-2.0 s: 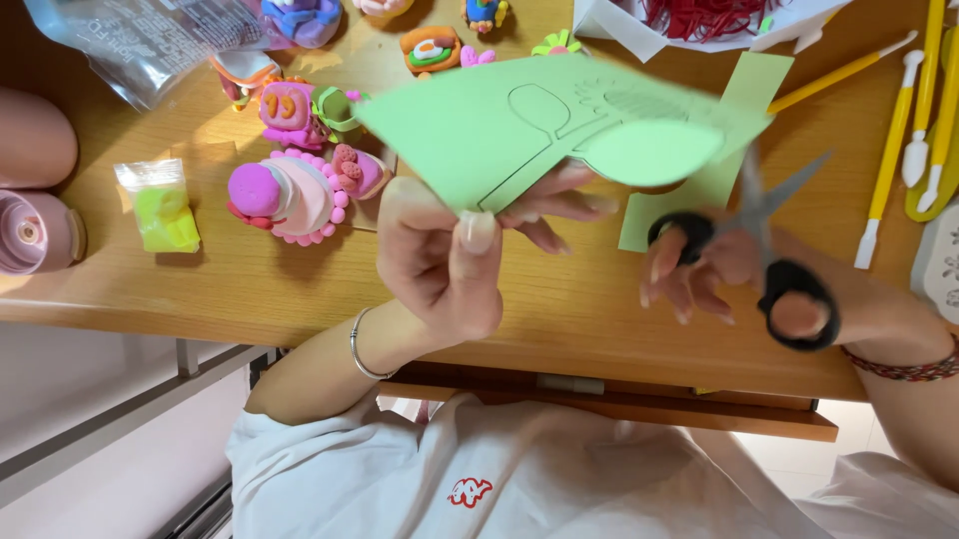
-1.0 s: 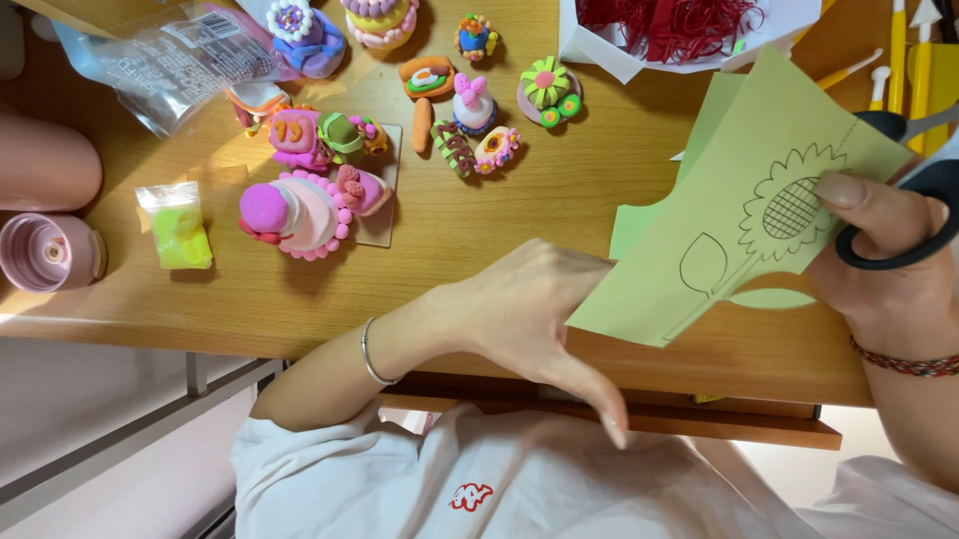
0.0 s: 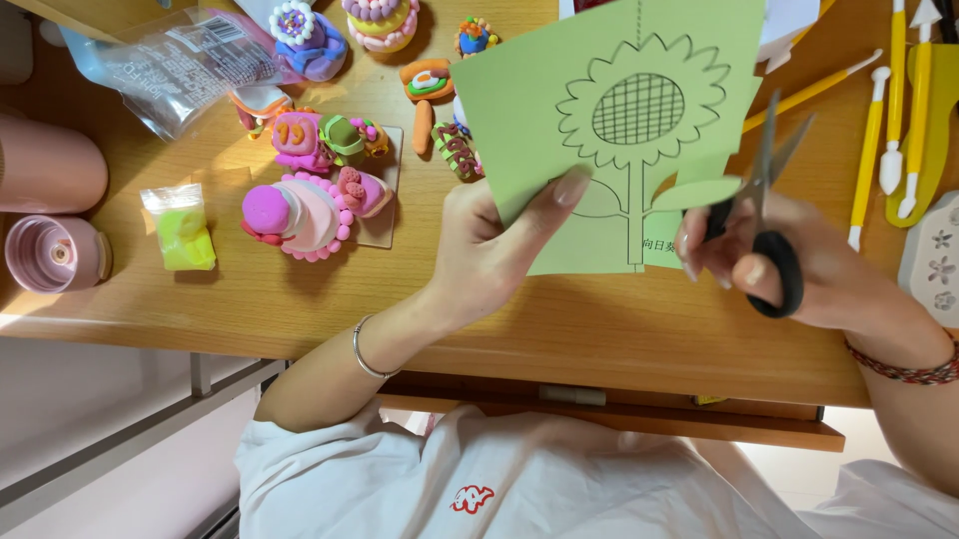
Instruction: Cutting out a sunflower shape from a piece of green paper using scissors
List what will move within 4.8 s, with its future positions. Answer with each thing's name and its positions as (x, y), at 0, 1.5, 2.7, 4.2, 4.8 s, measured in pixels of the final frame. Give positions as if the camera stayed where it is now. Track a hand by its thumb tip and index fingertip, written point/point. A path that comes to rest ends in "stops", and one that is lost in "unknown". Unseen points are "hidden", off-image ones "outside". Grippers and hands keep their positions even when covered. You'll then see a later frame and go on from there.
green paper with sunflower drawing: (617, 135) (608, 131) (592, 137) (640, 219) (531, 108)
black-handled scissors: (757, 207) (777, 216) (804, 209) (777, 223) (698, 244)
left hand: (575, 186)/(506, 235) (576, 174)/(525, 225) (601, 200)/(613, 175) (603, 236)/(625, 222) (470, 126)/(481, 82)
right hand: (745, 269)/(707, 258) (678, 244)/(695, 262) (696, 232)/(709, 254) (674, 233)/(695, 151) (727, 278)/(752, 233)

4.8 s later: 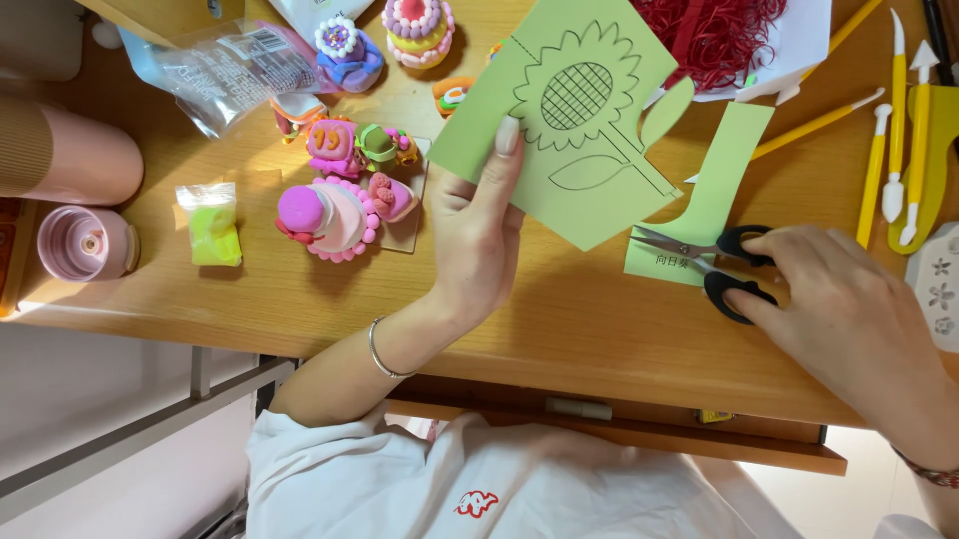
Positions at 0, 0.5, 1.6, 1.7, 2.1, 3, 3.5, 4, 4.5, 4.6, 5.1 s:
green paper with sunflower drawing: (566, 123) (595, 137) (659, 198) (659, 201) (651, 232) (613, 251) (610, 254) (613, 259) (621, 264) (619, 257) (633, 299)
black-handled scissors: (710, 260) (710, 275) (738, 258) stops
left hand: (511, 136)/(520, 97) (539, 144)/(560, 114) (587, 234)/(581, 261) (596, 245)/(615, 224) (657, 287)/(659, 207) (646, 287)/(640, 258) (635, 287)/(634, 264) (631, 284)/(634, 274) (631, 287)/(626, 283) (631, 283)/(632, 276) (631, 273)/(631, 271)
right hand: (737, 294)/(762, 252) (742, 318)/(750, 254) (632, 216)/(689, 115) (634, 216)/(683, 128) (684, 225)/(690, 186) (662, 249)/(656, 244) (665, 256)/(651, 241) (668, 260)/(652, 249) (657, 271)/(657, 258) (668, 262)/(663, 264) (655, 265)/(650, 259)

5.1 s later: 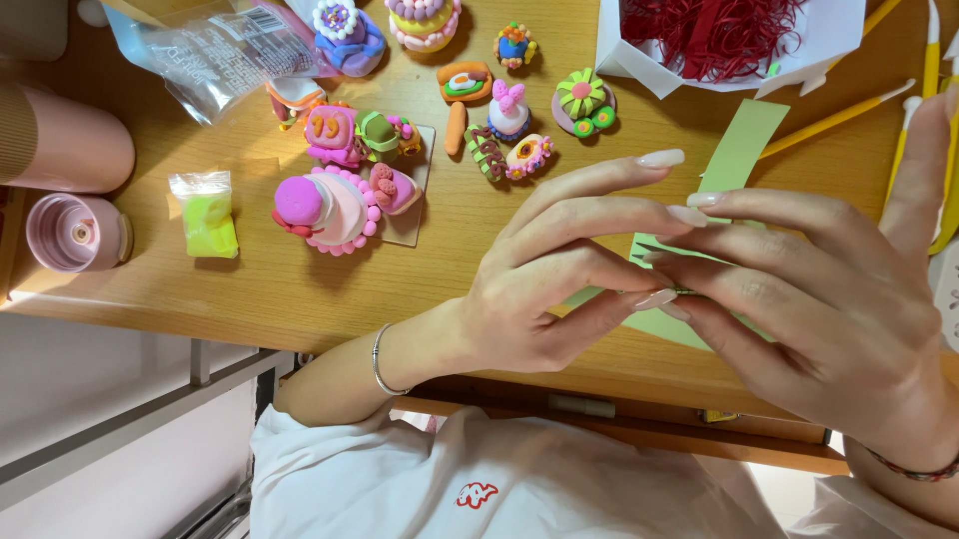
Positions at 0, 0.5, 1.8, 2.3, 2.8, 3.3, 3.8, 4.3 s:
green paper with sunflower drawing: (652, 311) (661, 280) (665, 276) (666, 289) (671, 287) (691, 282) (685, 279) (687, 269)
left hand: (652, 287)/(651, 284) (650, 276)/(645, 280) (662, 283)/(658, 274) (663, 276)/(645, 280) (665, 284)/(660, 267) (642, 246)/(625, 253) (652, 261)/(638, 269) (673, 245)/(674, 254)
right hand: (675, 275)/(669, 268) (683, 268)/(682, 275) (690, 276)/(693, 283) (682, 277)/(697, 284) (700, 279)/(712, 289) (748, 329)/(815, 202) (722, 294)/(731, 259) (728, 265)/(714, 260)

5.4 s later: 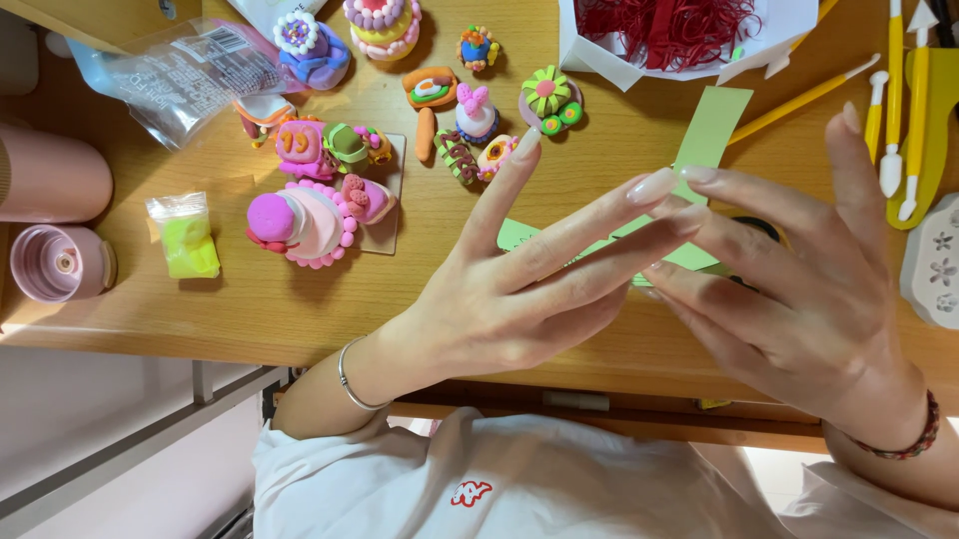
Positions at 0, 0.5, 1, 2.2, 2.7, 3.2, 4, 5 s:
green paper with sunflower drawing: (632, 266) (632, 266) (626, 264) (619, 206) (668, 169) (633, 215) (577, 181) (614, 184)
left hand: (620, 257)/(674, 230) (611, 242)/(665, 220) (595, 235)/(657, 205) (611, 257)/(679, 293) (639, 310)/(616, 294) (603, 261)/(591, 305) (567, 229)/(564, 282) (584, 216)/(574, 286)
right hand: (655, 265)/(680, 277) (673, 268)/(674, 268) (693, 267)/(684, 263) (743, 228)/(770, 273) (756, 215)/(787, 287) (663, 264)/(653, 268) (727, 238)/(686, 234) (692, 253)/(720, 228)

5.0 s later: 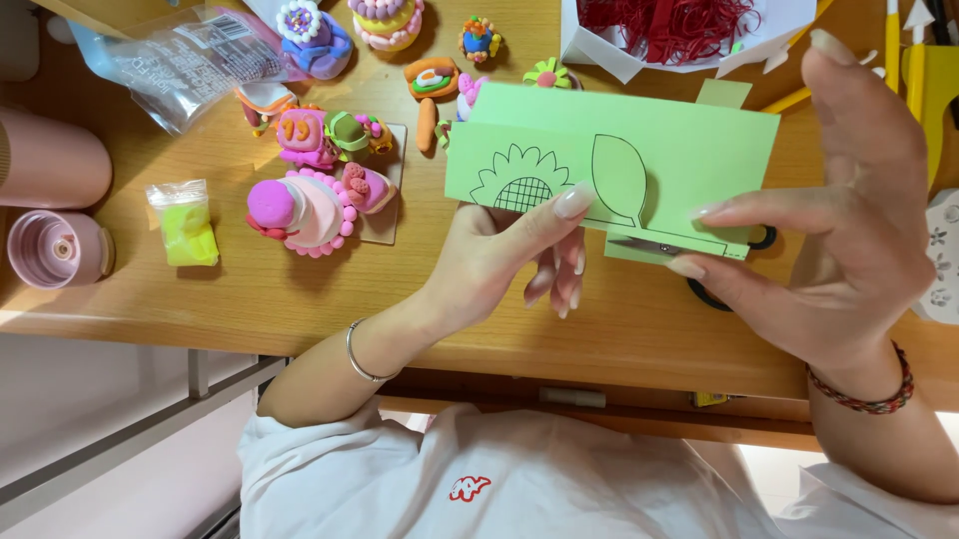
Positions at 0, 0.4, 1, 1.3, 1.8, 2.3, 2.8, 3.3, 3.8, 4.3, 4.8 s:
green paper with sunflower drawing: (611, 168) (605, 171) (605, 181) (609, 183) (615, 183) (608, 188) (623, 195) (632, 262) (638, 268) stops
left hand: (580, 198)/(571, 270) (580, 200)/(568, 271) (581, 205)/(567, 279) (580, 204)/(568, 278) (579, 206)/(568, 279) (584, 208)/(569, 283) (586, 232)/(552, 299) (615, 264)/(617, 251) (621, 254)/(602, 266) (611, 237)/(664, 201) (607, 242)/(658, 194)
right hand: (688, 238)/(715, 212) (690, 254)/(708, 239) (696, 283)/(717, 240) (702, 288)/(722, 249) (699, 293)/(721, 256) (700, 297)/(720, 262) (720, 296)/(728, 263) (689, 274)/(696, 269) (661, 264)/(674, 254) (654, 255)/(661, 252) (671, 256)/(684, 259)

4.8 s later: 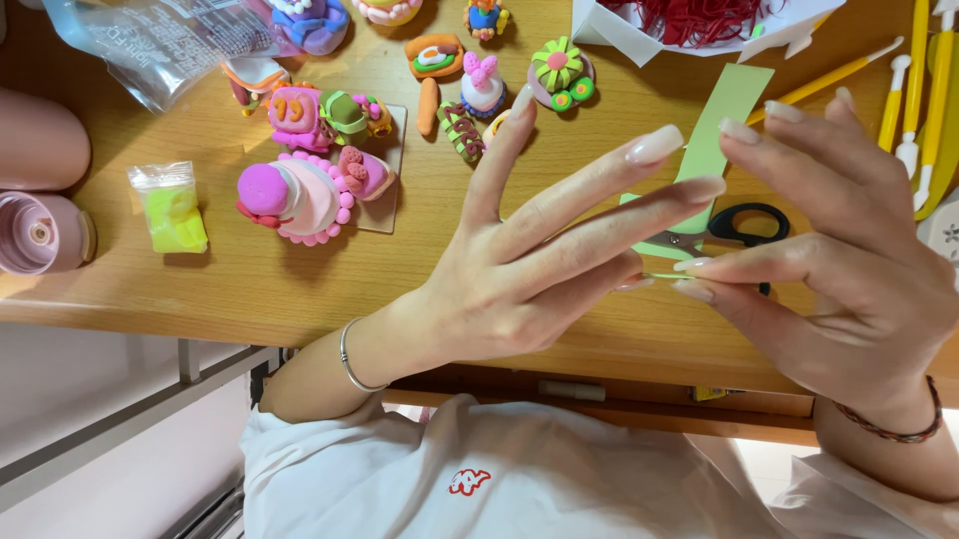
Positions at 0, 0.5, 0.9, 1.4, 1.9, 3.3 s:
green paper with sunflower drawing: (656, 275) (654, 276) (651, 257) (571, 209) (624, 164) (717, 135)
left hand: (631, 244)/(689, 194) (626, 250)/(673, 194) (622, 241)/(674, 186) (606, 224)/(626, 211) (655, 287)/(691, 251) (483, 167)/(517, 155)
right hand: (694, 257)/(708, 261) (745, 281)/(757, 226) (750, 239)/(748, 230) (787, 312)/(630, 320) (683, 236)/(670, 279) (809, 260)/(792, 214)

